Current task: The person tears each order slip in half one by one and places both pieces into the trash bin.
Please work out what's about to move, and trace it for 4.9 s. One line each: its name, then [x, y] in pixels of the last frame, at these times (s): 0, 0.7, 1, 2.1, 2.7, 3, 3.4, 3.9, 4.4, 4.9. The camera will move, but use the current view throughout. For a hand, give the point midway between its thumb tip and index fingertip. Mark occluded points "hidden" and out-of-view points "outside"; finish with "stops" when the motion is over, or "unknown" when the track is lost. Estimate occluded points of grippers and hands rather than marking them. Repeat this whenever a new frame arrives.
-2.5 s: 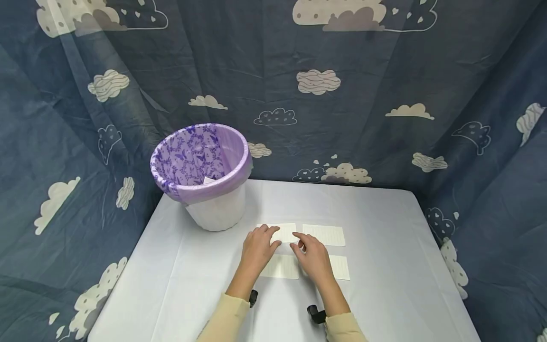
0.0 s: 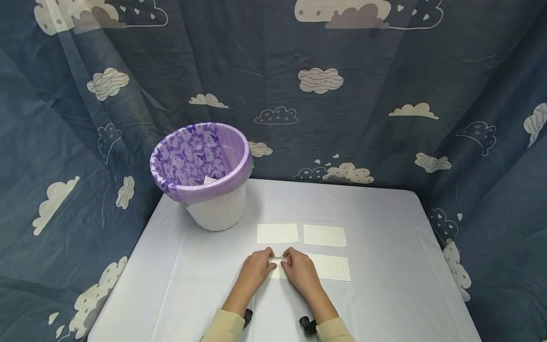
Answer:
cream paper order slip: [279, 266] [285, 256] [289, 252] [295, 246] [297, 244] stops
left hand: [283, 260] [292, 248] [296, 245] [302, 238] [303, 235] [301, 234] [301, 233] [299, 232] stops
right hand: [291, 258] [295, 248] [298, 245] [305, 238] [308, 235] [310, 235] [311, 234] [312, 233] stops

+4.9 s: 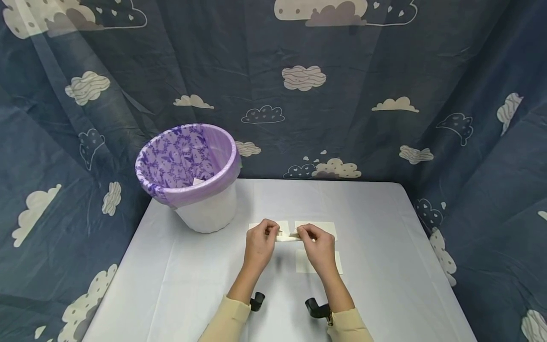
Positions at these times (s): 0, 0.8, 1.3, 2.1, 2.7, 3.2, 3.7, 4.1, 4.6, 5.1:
cream paper order slip: [287, 237] [286, 238] [286, 236] [279, 233] [272, 231] [269, 227] [262, 213] [251, 194] [232, 177] [208, 164]
half piece of cream order slip: hidden hidden hidden [301, 224] [308, 228] [310, 218] [299, 203] [284, 185] [263, 165] [237, 156]
left hand: [287, 226] [283, 226] [281, 226] [278, 225] [271, 224] [271, 219] [264, 205] [255, 190] [236, 175] [212, 164]
right hand: [305, 228] [308, 227] [311, 228] [312, 229] [321, 227] [317, 221] [308, 209] [293, 191] [273, 171] [248, 162]

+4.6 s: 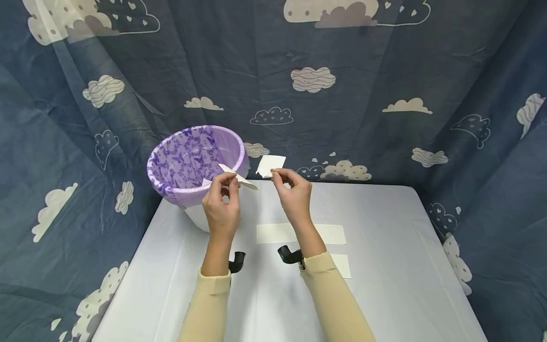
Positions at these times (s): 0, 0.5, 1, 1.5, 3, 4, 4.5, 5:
cream paper order slip: [239, 178] [216, 165] [207, 166] hidden hidden hidden hidden hidden
half piece of cream order slip: [271, 166] [245, 157] [236, 160] hidden hidden hidden hidden hidden
left hand: [243, 177] [220, 165] [212, 164] [217, 165] [269, 193] [280, 225] stops
right hand: [281, 172] [256, 163] [241, 165] [237, 166] [284, 191] [290, 223] stops

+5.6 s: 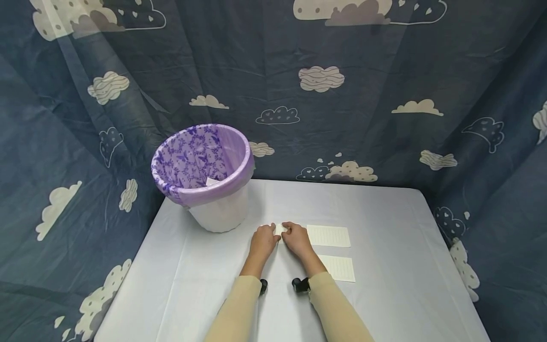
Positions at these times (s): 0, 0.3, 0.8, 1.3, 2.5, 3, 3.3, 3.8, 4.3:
cream paper order slip: [279, 231] [280, 229] [280, 231] [283, 235] [298, 213] stops
left hand: [285, 229] [285, 230] [286, 230] [289, 228] [305, 209] stops
right hand: [291, 228] [291, 227] [290, 228] [293, 227] [308, 208] stops

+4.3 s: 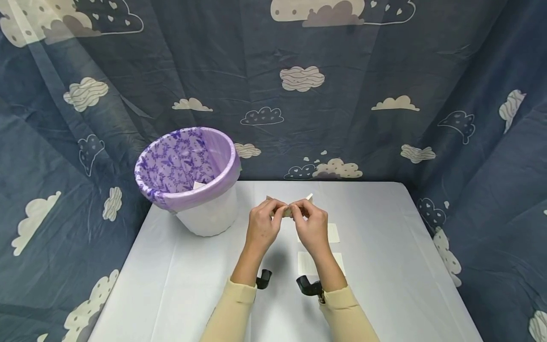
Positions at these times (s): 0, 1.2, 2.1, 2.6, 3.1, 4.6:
cream paper order slip: [288, 212] [287, 210] [285, 212] [285, 212] [278, 208] [268, 197]
left hand: [294, 206] [294, 206] [290, 206] [289, 205] [284, 203] [278, 204]

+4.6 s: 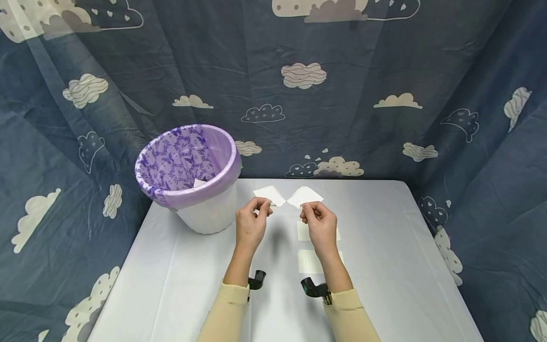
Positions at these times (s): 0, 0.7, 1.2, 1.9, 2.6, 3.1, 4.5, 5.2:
cream paper order slip: [269, 196] [266, 195] [268, 195] [258, 183] [209, 171] [190, 178] hidden hidden
half piece of cream order slip: [305, 197] [310, 198] [310, 198] [297, 186] [245, 157] [216, 157] hidden hidden
left hand: [278, 202] [274, 200] [274, 201] [266, 191] [223, 178] [209, 178] [229, 188] [274, 209]
right hand: [311, 206] [314, 206] [314, 206] [303, 196] [254, 170] [226, 167] [245, 171] [294, 207]

